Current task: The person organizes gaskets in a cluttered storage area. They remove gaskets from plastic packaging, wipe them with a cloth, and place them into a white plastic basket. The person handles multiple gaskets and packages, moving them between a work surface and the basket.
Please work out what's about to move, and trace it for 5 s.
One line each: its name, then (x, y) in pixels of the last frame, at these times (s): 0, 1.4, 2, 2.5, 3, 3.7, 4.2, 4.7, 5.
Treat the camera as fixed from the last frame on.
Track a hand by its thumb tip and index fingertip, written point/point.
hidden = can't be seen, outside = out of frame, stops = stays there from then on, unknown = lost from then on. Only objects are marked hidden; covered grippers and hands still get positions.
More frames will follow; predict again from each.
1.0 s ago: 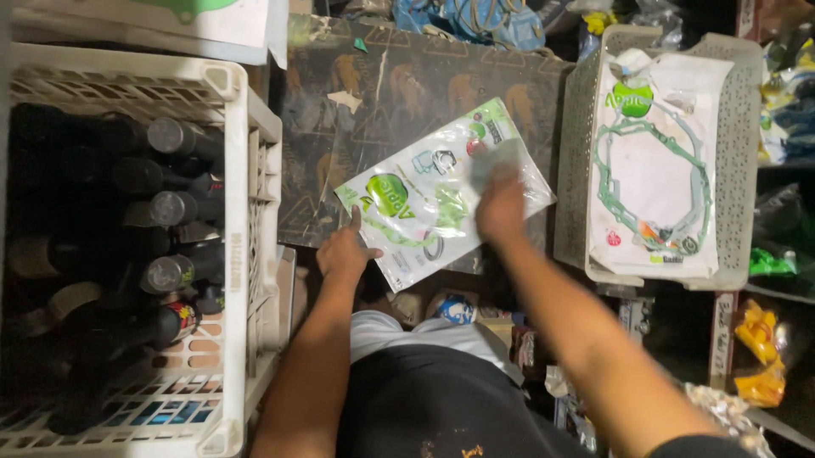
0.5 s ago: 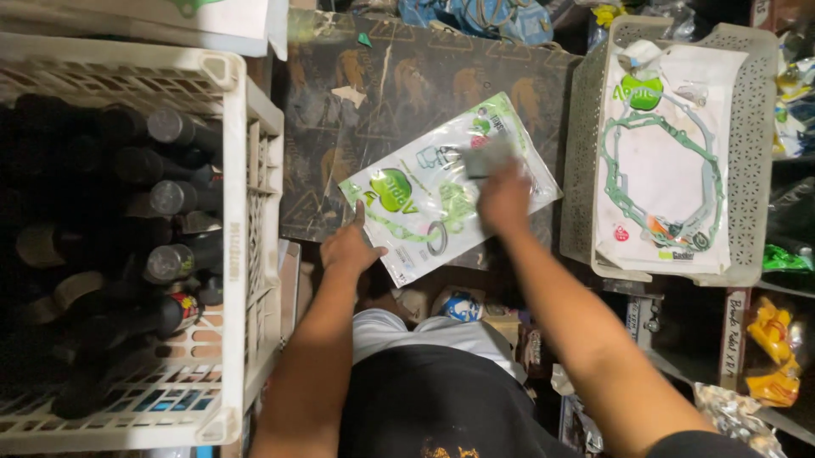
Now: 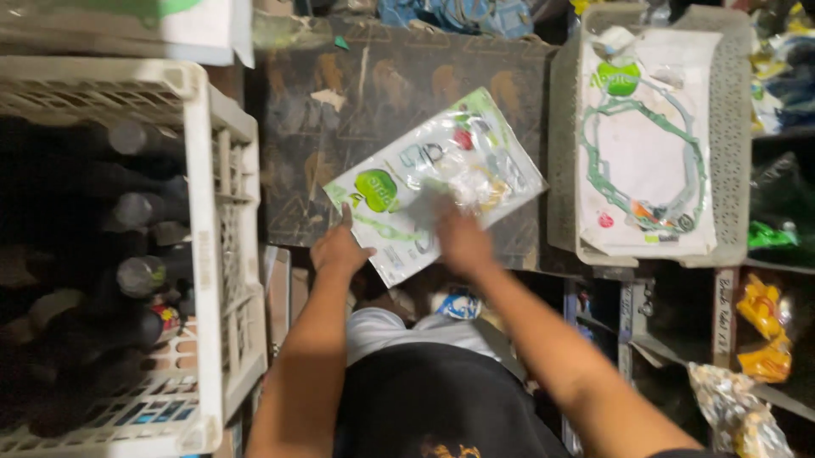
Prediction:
white and green Apple gasket package: (436, 187) (433, 184) (431, 178) (427, 184) (433, 187) (423, 193) (398, 199) (542, 136) (649, 144)
gray-green wiping cloth: (439, 207) (403, 285) (383, 269) (418, 201) (435, 148) (463, 133) (453, 162) (618, 163) (684, 195)
left hand: (372, 250)/(345, 208) (372, 249)/(342, 210) (367, 250)/(339, 209) (367, 249)/(337, 208) (367, 246)/(337, 208) (357, 250)/(333, 235) (341, 230)/(323, 231) (477, 79)/(464, 81) (667, 44)/(650, 22)
right hand: (437, 227)/(434, 217) (413, 294)/(408, 266) (381, 295)/(383, 253) (428, 213)/(428, 186) (444, 152)/(453, 127) (474, 152)/(488, 130) (482, 176)/(476, 159) (637, 192)/(646, 176) (692, 225)/(700, 221)

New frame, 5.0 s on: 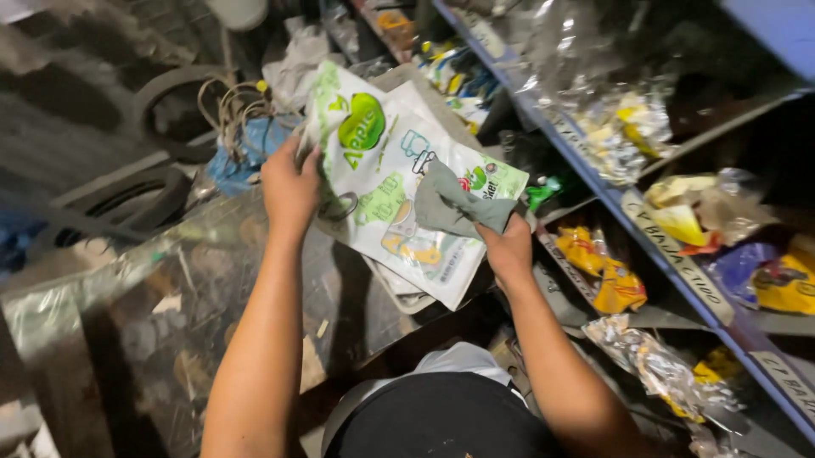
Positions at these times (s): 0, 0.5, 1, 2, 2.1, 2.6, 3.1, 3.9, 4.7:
white and green Apple gasket package: (407, 184) (416, 193) (416, 193) (416, 193) (416, 193) (416, 193) (385, 212) (266, 345) (275, 341)
gray-green wiping cloth: (456, 205) (466, 233) (321, 298) (247, 419) (277, 400) (394, 328) (378, 321) (339, 450) (354, 439)
off-white perforated plastic basket: (427, 172) (427, 172) (427, 172) (427, 172) (427, 172) (416, 195) (393, 204) (270, 323) (276, 320)
left hand: (317, 147)/(301, 137) (348, 233)/(340, 219) (313, 295)/(317, 294) (222, 393)/(237, 402) (252, 373)/(265, 387) (389, 288)/(379, 295) (366, 305)/(364, 300) (305, 432)/(313, 434) (325, 433)/(278, 421)
right hand: (477, 224)/(485, 214) (460, 238)/(472, 254) (321, 340)/(314, 326) (248, 410)/(237, 406) (273, 357)/(262, 337) (467, 192)/(477, 166) (454, 194)/(453, 172) (334, 287)/(317, 256) (372, 275)/(325, 254)

